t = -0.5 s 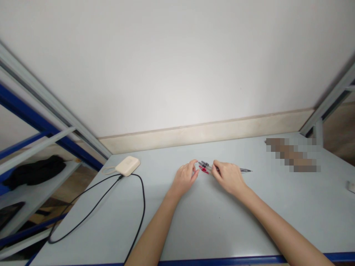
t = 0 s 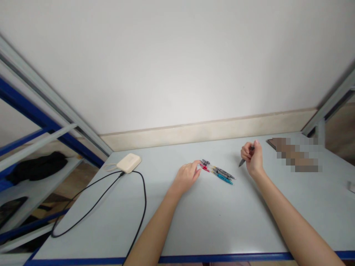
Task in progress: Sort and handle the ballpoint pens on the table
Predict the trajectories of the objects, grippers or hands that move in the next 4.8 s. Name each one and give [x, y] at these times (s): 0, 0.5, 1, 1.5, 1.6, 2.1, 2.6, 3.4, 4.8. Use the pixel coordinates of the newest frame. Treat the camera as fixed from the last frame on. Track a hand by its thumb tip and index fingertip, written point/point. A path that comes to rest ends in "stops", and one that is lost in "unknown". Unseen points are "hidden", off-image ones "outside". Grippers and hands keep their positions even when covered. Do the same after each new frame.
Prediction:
gray retractable ballpoint pen: [247, 155] [248, 156] [233, 169] [231, 170] [231, 171] [233, 171] [232, 171] [235, 173] [245, 156]
left hand: [199, 170]/[201, 165] [200, 171]/[202, 167] [225, 192]/[221, 182] [227, 196]/[217, 194] [227, 195]/[217, 194] [226, 192]/[218, 194] [226, 193]/[217, 194] [225, 194]/[223, 195] [220, 186]/[216, 189]
right hand: [254, 140]/[250, 154] [257, 141]/[257, 156] [242, 147]/[246, 160] [238, 149]/[241, 163] [239, 149]/[241, 164] [242, 150]/[245, 164] [242, 151]/[246, 164] [241, 154]/[245, 163] [258, 143]/[258, 157]

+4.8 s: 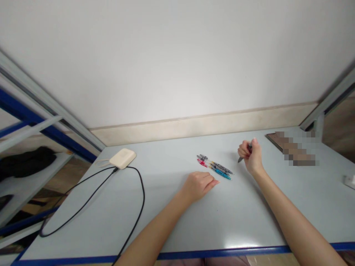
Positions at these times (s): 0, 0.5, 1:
gray retractable ballpoint pen: [246, 153] [227, 166] [234, 167]
left hand: [218, 184]/[214, 187] [218, 179]/[220, 182] [221, 186]/[218, 192]
right hand: [260, 139]/[259, 154] [242, 147]/[242, 156] [246, 150]/[248, 164]

